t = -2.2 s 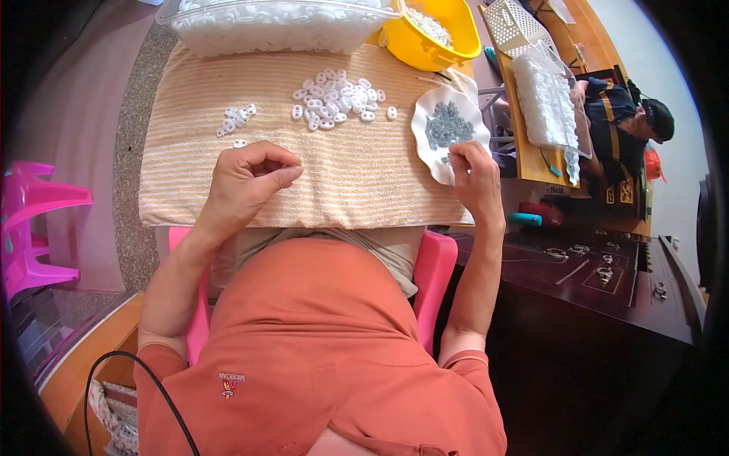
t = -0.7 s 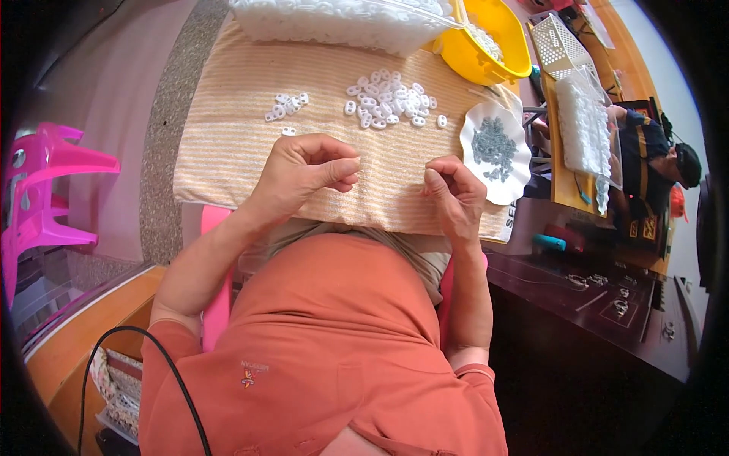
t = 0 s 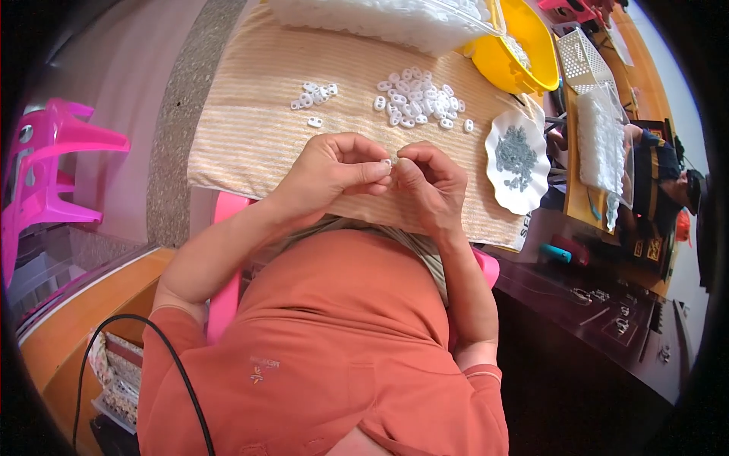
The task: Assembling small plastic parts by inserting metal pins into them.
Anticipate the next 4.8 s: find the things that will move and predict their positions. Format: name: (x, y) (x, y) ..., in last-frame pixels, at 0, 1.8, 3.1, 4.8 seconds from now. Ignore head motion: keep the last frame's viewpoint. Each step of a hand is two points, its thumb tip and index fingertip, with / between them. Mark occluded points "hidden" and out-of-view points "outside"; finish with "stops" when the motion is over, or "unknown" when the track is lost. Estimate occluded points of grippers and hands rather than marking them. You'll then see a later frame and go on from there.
white oval two-hole plastic shell: (394, 119) (394, 119) (394, 119) (401, 153)
right hand: (400, 164)/(399, 160) (397, 170)/(393, 168) (397, 169)/(391, 171) (414, 163)/(406, 146)

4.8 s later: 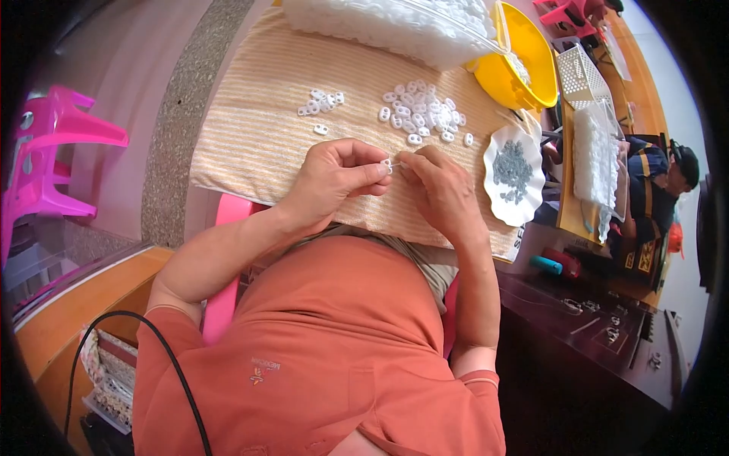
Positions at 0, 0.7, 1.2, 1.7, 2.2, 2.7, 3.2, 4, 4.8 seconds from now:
white oval two-hole plastic shell: (403, 164) (416, 165) (421, 167) (415, 162) (408, 172) (408, 174) (407, 176) (400, 179) (401, 181)
right hand: (415, 174)/(408, 158) (432, 178)/(422, 159) (431, 174)/(424, 159) (424, 173)/(418, 153) (408, 181)/(407, 161) (409, 183)/(405, 163) (408, 185)/(405, 165) (403, 189)/(397, 167) (404, 189)/(397, 169)

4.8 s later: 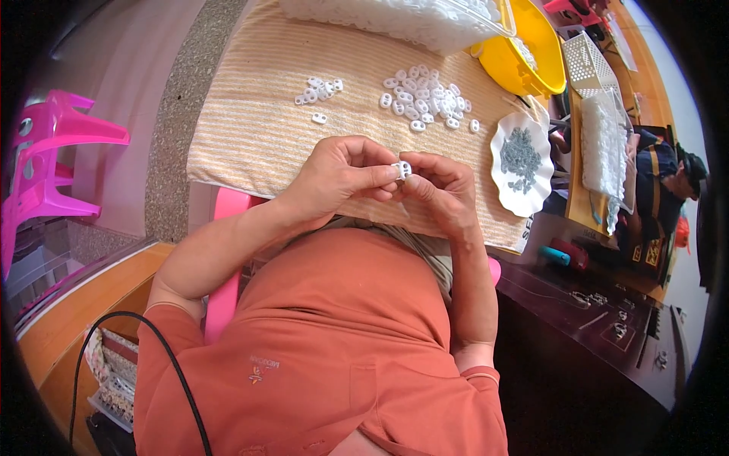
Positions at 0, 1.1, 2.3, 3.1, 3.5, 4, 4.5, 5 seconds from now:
small white plastic inner piece: (398, 170) (402, 172) (434, 169) hidden hidden hidden hidden hidden
white oval two-hole plastic shell: (404, 170) (404, 173) (435, 169) hidden hidden hidden hidden hidden
left hand: (392, 171)/(395, 165) (395, 170)/(395, 169) (399, 179)/(400, 177) (399, 173)/(399, 175) (396, 176)/(395, 176) (319, 126)/(319, 118) (324, 114)/(322, 113) (364, 146)/(361, 144)
right hand: (408, 179)/(400, 157) (406, 186)/(401, 160) (438, 174)/(440, 163) (483, 121)/(485, 110) (442, 138)/(441, 123) (449, 161)/(452, 150) (505, 194)/(509, 185) (520, 195)/(524, 185)

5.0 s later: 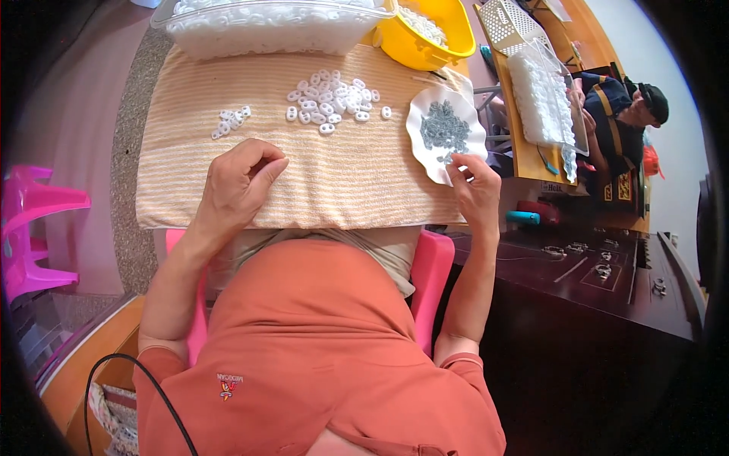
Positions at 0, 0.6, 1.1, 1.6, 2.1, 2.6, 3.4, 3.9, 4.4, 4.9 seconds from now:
left hand: (277, 161)/(275, 160) (286, 176)/(286, 171) (291, 179)/(289, 173) (292, 181)/(291, 177) (294, 183)/(292, 180) (295, 185)/(294, 181) (298, 187)/(297, 184) (297, 188)/(296, 185) (313, 196)/(316, 187) (358, 196)/(362, 193)
right hand: (453, 166)/(455, 155) (447, 160)/(447, 149) (444, 157)/(442, 149) (442, 156)/(443, 152) (450, 161)/(448, 153) (444, 158)/(443, 149) (444, 156)/(441, 151) (443, 155)/(442, 147) (452, 150)/(454, 147) (396, 170)/(404, 160)

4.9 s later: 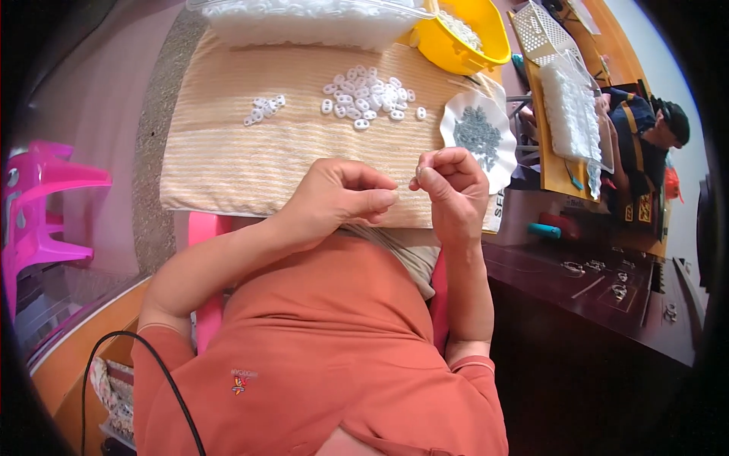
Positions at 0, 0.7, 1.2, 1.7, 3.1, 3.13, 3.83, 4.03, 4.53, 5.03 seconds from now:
tiny grey metal pin: (415, 178) (388, 175) (385, 175) (381, 176) hidden hidden (385, 195) (388, 189) (383, 181) (381, 183)
left hand: (388, 194)/(392, 191) (382, 182)/(386, 185) (378, 186)/(382, 189) (376, 184)/(380, 187) (379, 200)/(382, 204) (379, 201)/(383, 204) (380, 202)/(384, 205) (376, 192)/(383, 192) (370, 184)/(378, 175) (370, 188)/(380, 178)
right hand: (428, 171)/(436, 162) (395, 176)/(403, 167) (387, 183)/(387, 183) (387, 184)/(388, 181) (402, 194)/(403, 176) (400, 194)/(400, 177) (393, 199)/(390, 193) (394, 192)/(392, 188) (390, 184)/(387, 181) (386, 186)/(384, 184)

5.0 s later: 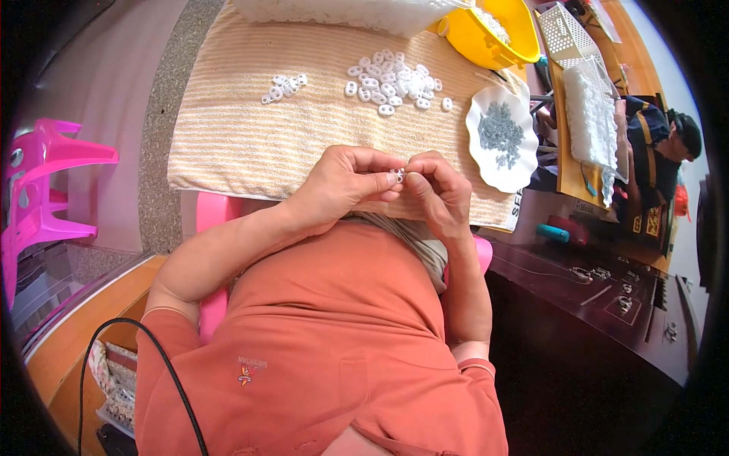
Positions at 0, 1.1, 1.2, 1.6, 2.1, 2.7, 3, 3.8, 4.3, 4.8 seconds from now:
white oval two-hole plastic shell: (423, 104) (423, 104) (423, 104) (423, 104) (423, 104) (423, 104) (423, 104) (408, 122) (401, 132) (400, 134)
right hand: (409, 176)/(407, 174) (407, 178)/(407, 176) (407, 177)/(407, 177) (408, 178)/(406, 181) (405, 178)/(403, 184) (411, 170)/(404, 170) (434, 129)/(435, 116) (415, 128)/(420, 123) (410, 139)/(414, 136) (411, 137)/(410, 130)

